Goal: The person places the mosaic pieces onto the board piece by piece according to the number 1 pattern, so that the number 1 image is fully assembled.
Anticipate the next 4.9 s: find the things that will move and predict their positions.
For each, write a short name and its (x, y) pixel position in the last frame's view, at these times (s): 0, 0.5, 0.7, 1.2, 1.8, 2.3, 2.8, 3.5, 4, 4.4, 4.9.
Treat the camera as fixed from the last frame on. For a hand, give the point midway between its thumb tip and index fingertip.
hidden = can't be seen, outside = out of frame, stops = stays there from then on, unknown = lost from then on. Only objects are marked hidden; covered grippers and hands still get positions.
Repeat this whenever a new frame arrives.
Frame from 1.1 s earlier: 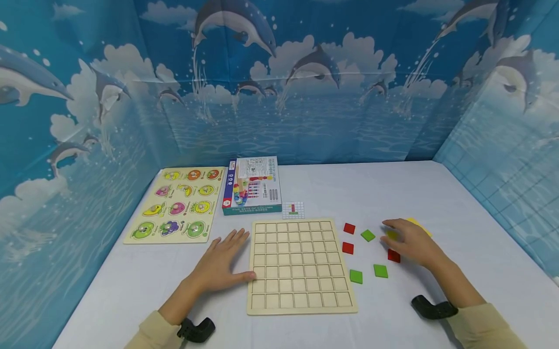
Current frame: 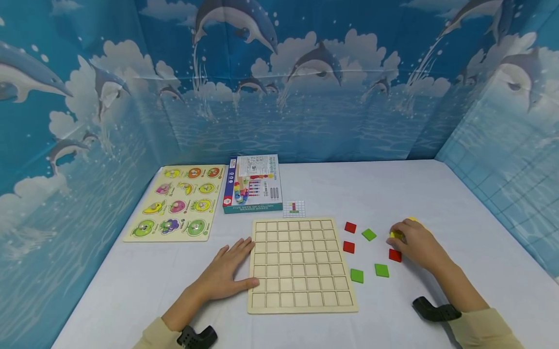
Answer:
yellow mosaic tile: (395, 235) (385, 237) (377, 235) (356, 234) (335, 233) (318, 234) (304, 233) (287, 237) stops
right hand: (397, 241) (387, 241) (380, 239) (361, 237) (338, 236) (322, 236) (309, 235) (291, 232) stops

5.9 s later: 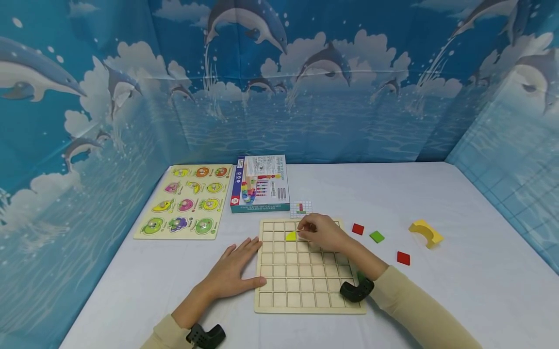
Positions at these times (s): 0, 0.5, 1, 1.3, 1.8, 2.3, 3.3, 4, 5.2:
red square mosaic tile: (357, 229) (357, 229) (357, 229) (357, 229) (357, 229) (358, 227) (351, 227) (336, 227) (310, 235)
right hand: (307, 233) (325, 231) (346, 226) (355, 223) (364, 223) (363, 228) (355, 227) (340, 229) (313, 238)

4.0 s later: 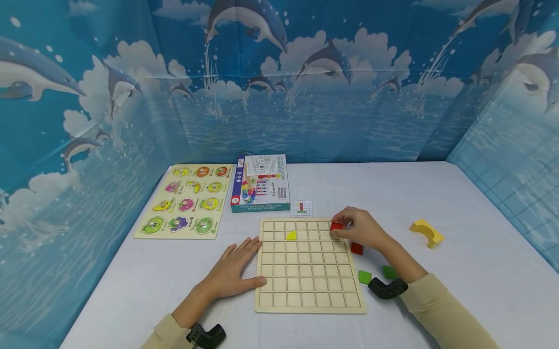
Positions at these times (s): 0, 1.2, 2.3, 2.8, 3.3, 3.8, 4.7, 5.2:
red square mosaic tile: (336, 227) (310, 235) (302, 235) stops
right hand: (340, 228) (314, 237) (306, 237) (308, 236) (319, 235) (336, 233) (359, 239) (361, 245)

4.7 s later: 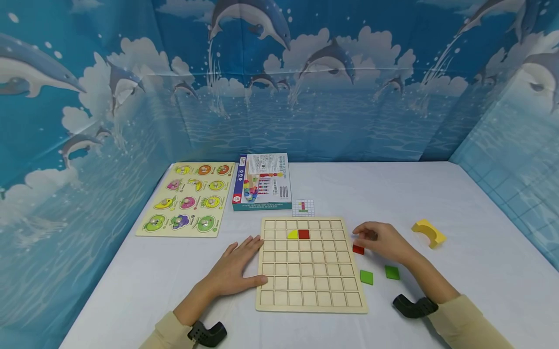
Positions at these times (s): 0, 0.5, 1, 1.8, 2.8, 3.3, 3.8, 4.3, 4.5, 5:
red square mosaic tile: (358, 249) (357, 247) (358, 246) (359, 248) (334, 246) (319, 247) (309, 248) (305, 246) stops
right hand: (362, 238) (363, 245) (362, 248) (362, 241) (338, 239) (322, 241) (312, 241) stops

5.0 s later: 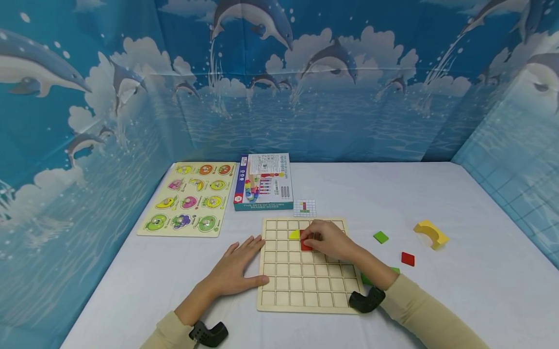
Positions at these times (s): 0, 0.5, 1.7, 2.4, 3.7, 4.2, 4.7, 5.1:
right hand: (310, 241) (311, 243) (345, 239) (372, 236) (407, 251) (410, 259) (409, 260) (408, 255)

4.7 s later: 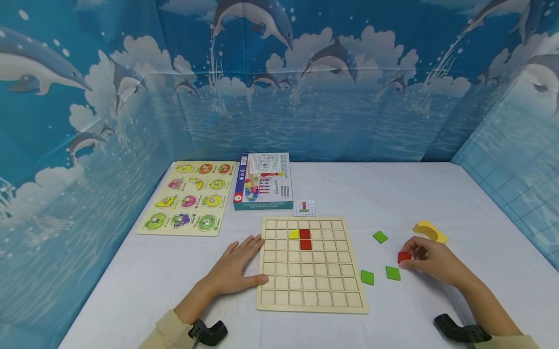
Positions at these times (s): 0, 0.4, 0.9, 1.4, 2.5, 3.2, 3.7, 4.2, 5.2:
red square mosaic tile: (404, 257) (402, 254) (388, 248) (373, 244) (332, 240) (314, 245) (308, 252) stops
right hand: (409, 259) (407, 254) (392, 246) (378, 241) (338, 239) (320, 244) (314, 251) stops

